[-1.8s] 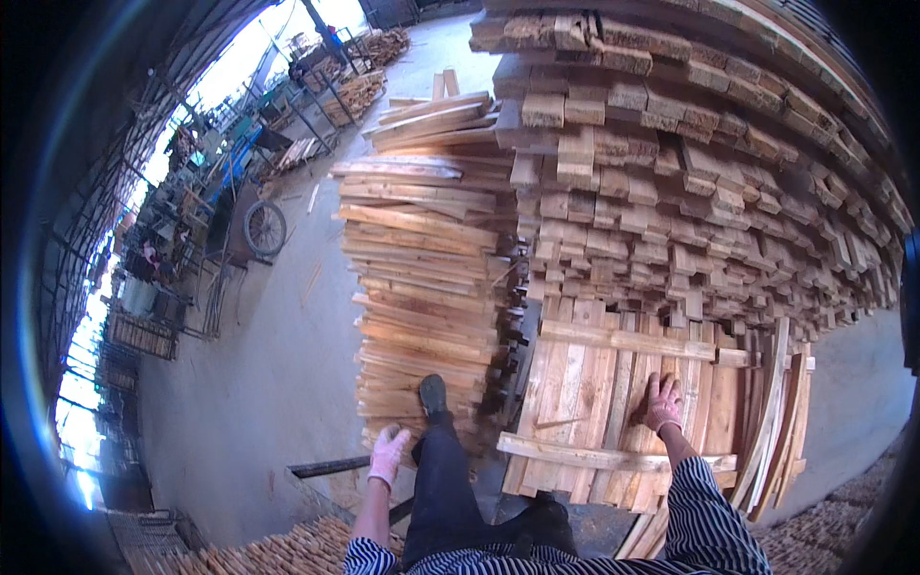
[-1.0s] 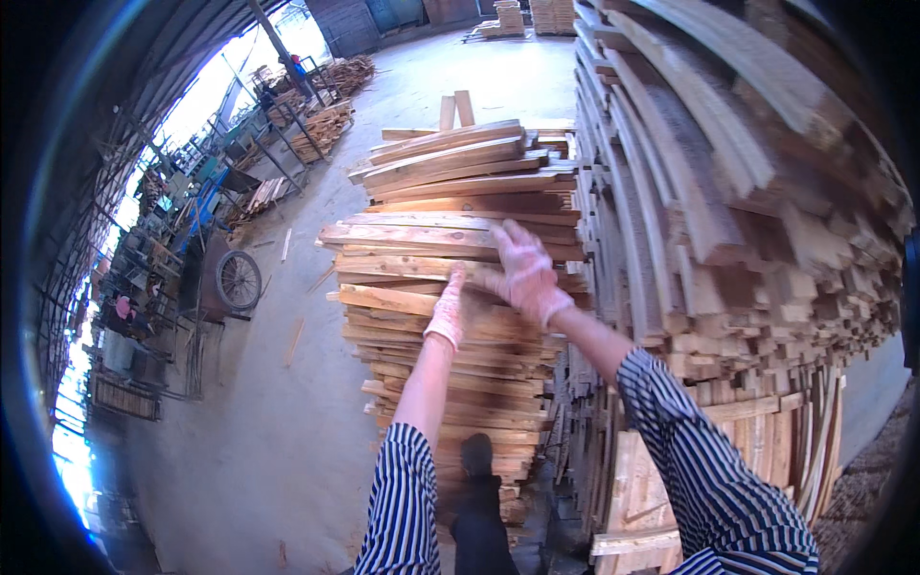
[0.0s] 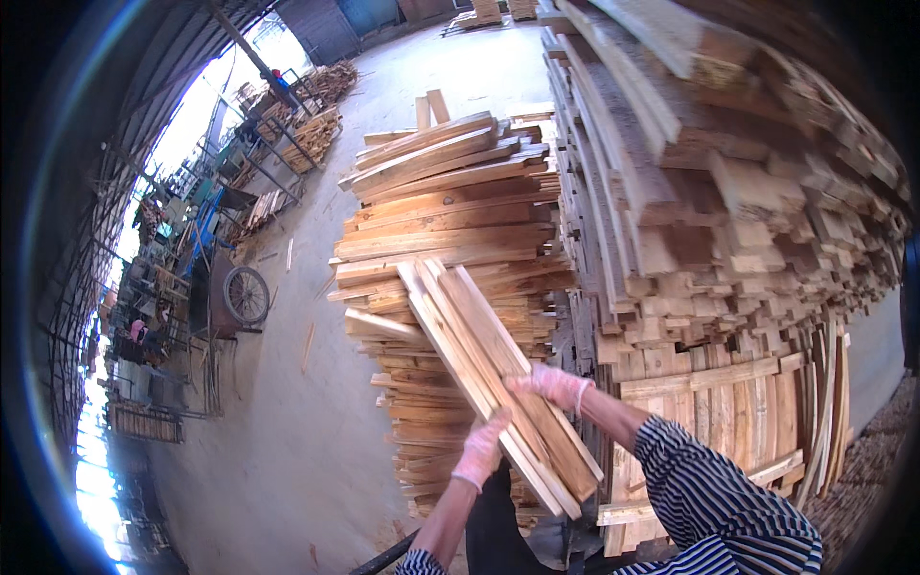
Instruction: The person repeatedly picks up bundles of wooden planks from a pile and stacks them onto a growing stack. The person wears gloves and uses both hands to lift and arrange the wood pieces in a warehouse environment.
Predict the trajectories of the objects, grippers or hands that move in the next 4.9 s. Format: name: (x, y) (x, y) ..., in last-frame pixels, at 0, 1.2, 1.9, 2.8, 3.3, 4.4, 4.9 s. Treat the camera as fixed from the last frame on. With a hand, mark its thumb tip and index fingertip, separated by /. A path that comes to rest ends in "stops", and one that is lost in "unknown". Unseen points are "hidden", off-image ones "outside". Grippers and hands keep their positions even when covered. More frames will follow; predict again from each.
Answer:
bundle of wooden planks: (500, 385) (676, 397) (673, 455) (668, 456) (668, 459) (638, 463) (646, 461)
left hand: (503, 411)/(503, 403) (677, 484)/(672, 447) (658, 442)/(629, 435) (643, 452)/(607, 440) (636, 453)/(607, 442) (624, 452)/(602, 439) (630, 447)/(606, 434)
right hand: (505, 386)/(499, 371) (703, 476)/(715, 394) (693, 440)/(699, 420) (681, 462)/(706, 422) (711, 455)/(732, 418) (699, 438)/(714, 416) (730, 433)/(749, 403)

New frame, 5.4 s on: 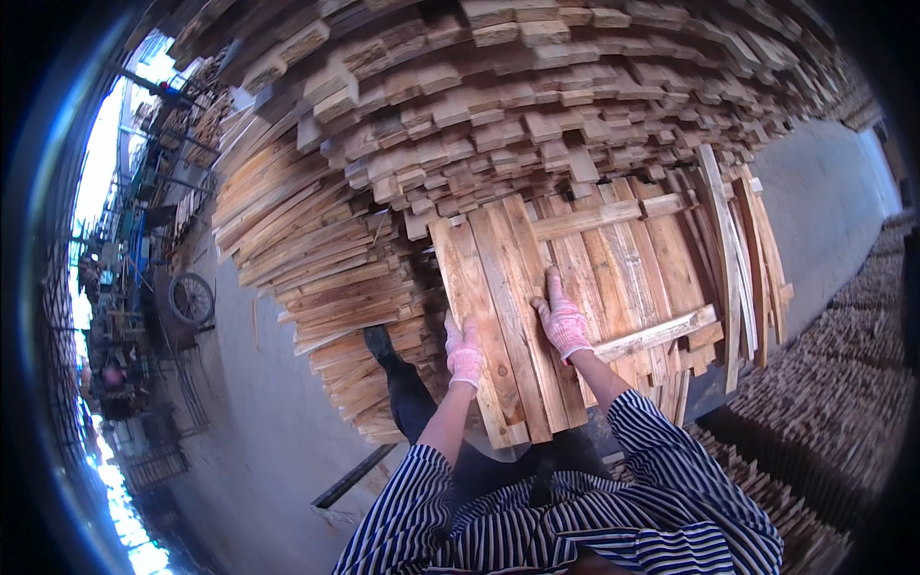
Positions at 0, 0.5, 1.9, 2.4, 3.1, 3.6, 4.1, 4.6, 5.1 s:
bundle of wooden planks: (506, 323) (508, 320) (509, 323) (487, 322) (463, 324) (469, 328) (470, 325) (474, 324) (480, 323)
long pale curved plank: (726, 262) (726, 262) (726, 262) (726, 262) (713, 250) (676, 290) (676, 290) (668, 282) (636, 298)
pair of pale planks: (745, 280) (745, 280) (745, 280) (745, 280) (745, 280) (746, 269) (724, 250) (734, 272) (734, 272)
left hand: (472, 316)/(454, 308) (477, 313)/(454, 307) (472, 300)/(479, 303) (468, 295)/(469, 301) (443, 293)/(450, 302) (449, 290)/(447, 294) (454, 295)/(443, 292) stops
right hand: (537, 298)/(550, 268) (528, 305)/(548, 275) (543, 327)/(540, 309) (524, 313)/(535, 298) (717, 262)/(717, 233) (729, 255)/(737, 239) (722, 286)/(734, 259) (665, 285)/(679, 254) (627, 296)/(649, 266)

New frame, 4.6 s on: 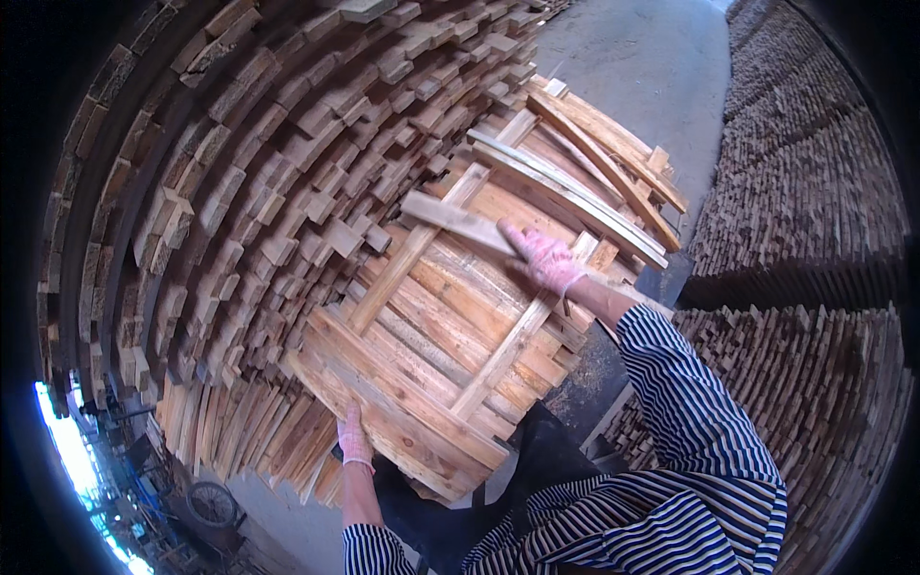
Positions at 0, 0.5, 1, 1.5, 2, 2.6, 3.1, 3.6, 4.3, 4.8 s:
long pale curved plank: (525, 252) (500, 293) (460, 360) (410, 433) (407, 426) (411, 436) (405, 437) (416, 430) (389, 426) hidden
pair of pale planks: (568, 196) (568, 196) (568, 196) (548, 209) (412, 347) (410, 371) stops
orange-brown planks: (607, 161) (607, 161) (607, 161) (607, 161) (607, 161) (620, 171) (615, 140) (497, 294) (377, 413) (377, 413)
left hand: (352, 400)/(351, 396) (355, 399)/(345, 397) (466, 355)/(477, 345) (384, 416)/(398, 405) (383, 406)/(398, 396) (376, 407)/(391, 404) (376, 412)/(392, 406) (386, 401)/(399, 396) (366, 428)/(380, 413) unknown
right hand: (513, 264)/(505, 227) (474, 311)/(480, 266) (520, 246)/(524, 212) (561, 233)/(550, 204) (435, 369)/(425, 340) (590, 157)/(588, 132) (605, 148)/(588, 119) (505, 299)/(484, 267) (466, 453)/(424, 404) unknown

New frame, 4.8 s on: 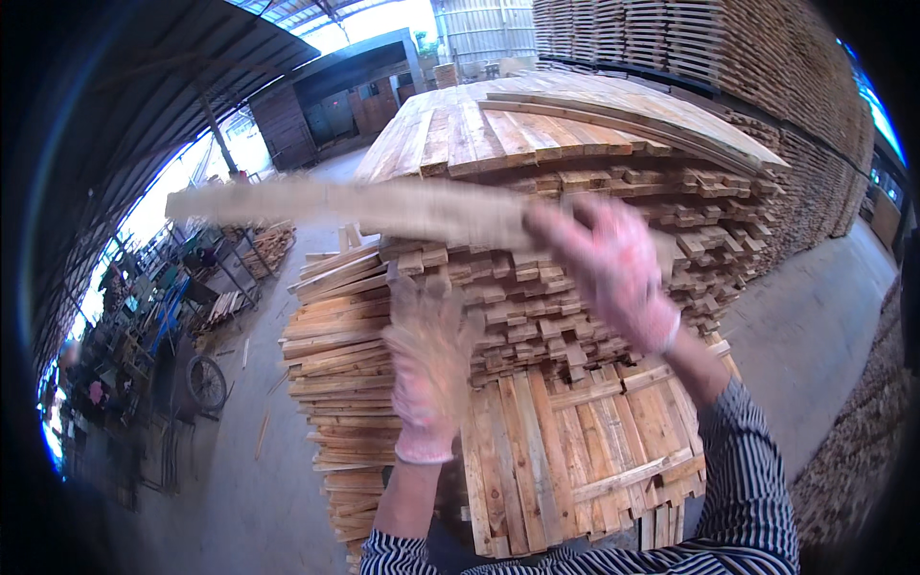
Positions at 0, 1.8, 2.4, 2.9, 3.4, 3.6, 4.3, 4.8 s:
bundle of wooden planks: hidden (340, 358) (348, 426) (362, 442) (380, 345) (448, 391) (595, 473) (615, 456)
left hand: (362, 352)/(406, 292) (337, 362)/(356, 383) (323, 420)/(342, 421) (359, 457)/(372, 457) (440, 447)/(426, 422) (470, 458)/(468, 431) (583, 445)/(586, 445) (594, 445)/(593, 452)
right hand: (553, 242)/(526, 211) (393, 337)/(416, 330) (354, 407)/(360, 419) (369, 440)/(374, 413) (450, 441)/(452, 338) (491, 453)/(490, 374) (614, 447)/(600, 450) (671, 417)/(686, 397)

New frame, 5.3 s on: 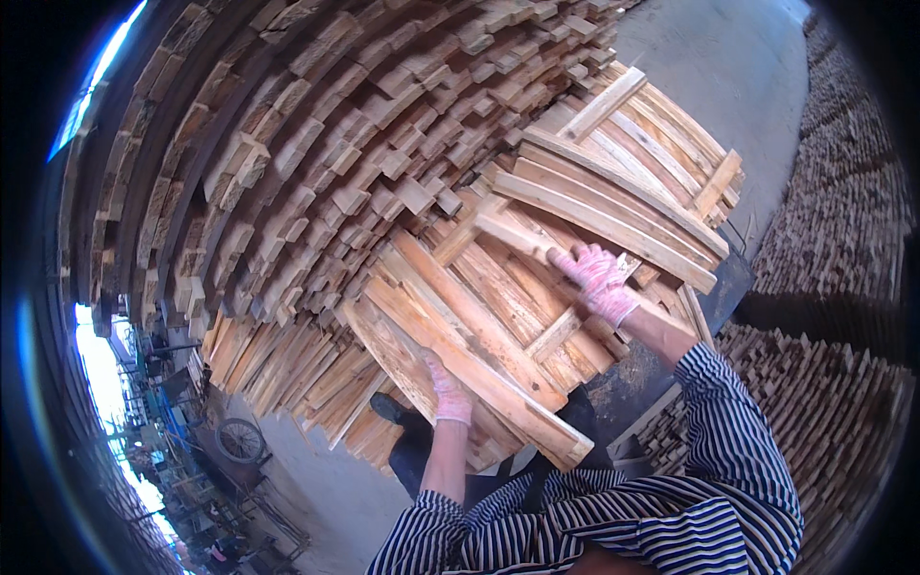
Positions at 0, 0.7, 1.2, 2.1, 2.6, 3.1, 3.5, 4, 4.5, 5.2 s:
bundle of wooden planks: (482, 345) (491, 343) (479, 332) (500, 313) stops
pale wooden plank: (604, 227) (604, 227) (604, 227) (604, 227) (533, 277) (534, 292) stops
reddish wooden plank: (611, 211) (611, 211) (611, 211) (611, 211) (611, 211) (596, 224) (546, 279) stops
light wooden plank: (630, 184) (630, 184) (630, 184) (630, 184) (630, 184) (630, 184) (630, 184) (632, 193) (612, 222) (552, 260)
left hand: (420, 352)/(442, 336) (442, 327)/(470, 320) (438, 317)/(466, 308) (492, 337)/(440, 289) (492, 338)/(438, 289) (494, 338)/(442, 291) (494, 337)/(442, 291) (494, 341)/(443, 293) (497, 338)/(444, 290) (499, 335)/(446, 288)
right hand: (568, 277)/(552, 253) (486, 349)/(484, 306) (473, 358)/(468, 308) (502, 296)/(501, 259) (531, 269)/(527, 258) (585, 223)/(569, 200) (512, 259)/(508, 241) (615, 198)/(600, 166) (602, 224)/(586, 190) (567, 206)/(561, 177)

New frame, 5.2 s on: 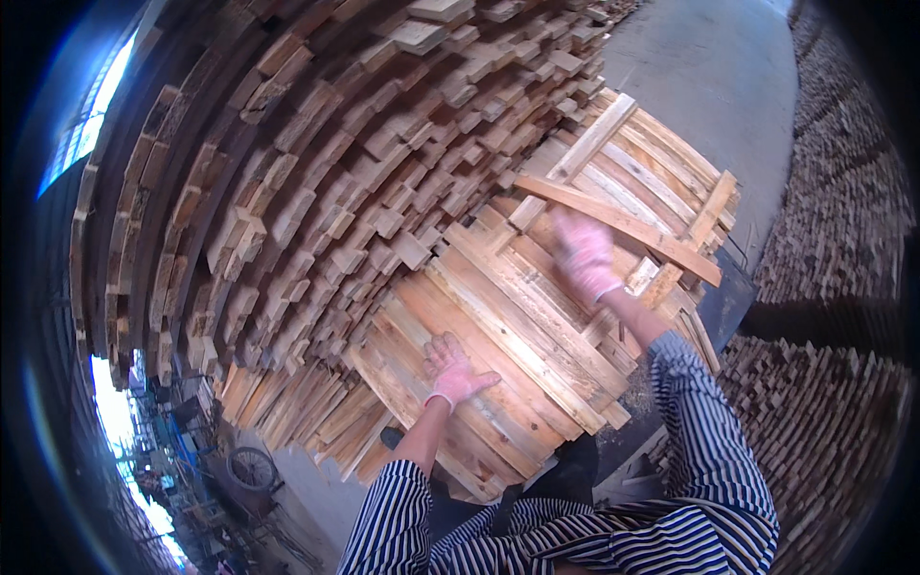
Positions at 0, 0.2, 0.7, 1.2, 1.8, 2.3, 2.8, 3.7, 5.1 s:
orange wooden plank: (621, 223) (609, 228) (532, 308) (466, 319) hidden hidden hidden hidden hidden
bundle of wooden planks: hidden hidden hidden (278, 411) (274, 404) (275, 423) (297, 466) (178, 459) (552, 339)
left hand: (498, 378)/(445, 335) (499, 379)/(446, 335) (508, 373)/(454, 331) (360, 405)/(347, 404) (290, 396)/(309, 390) (300, 423)/(311, 408) (310, 477)/(323, 451) (342, 475)/(297, 440) (510, 349)/(517, 335)
right hand: (558, 250)/(550, 221) (592, 228)/(582, 199) (510, 300)/(508, 264) (309, 389)/(315, 358) (305, 378)/(314, 353) (300, 421)/(301, 395) (322, 472)/(322, 442) (299, 493)/(255, 398) (636, 228)/(645, 201)

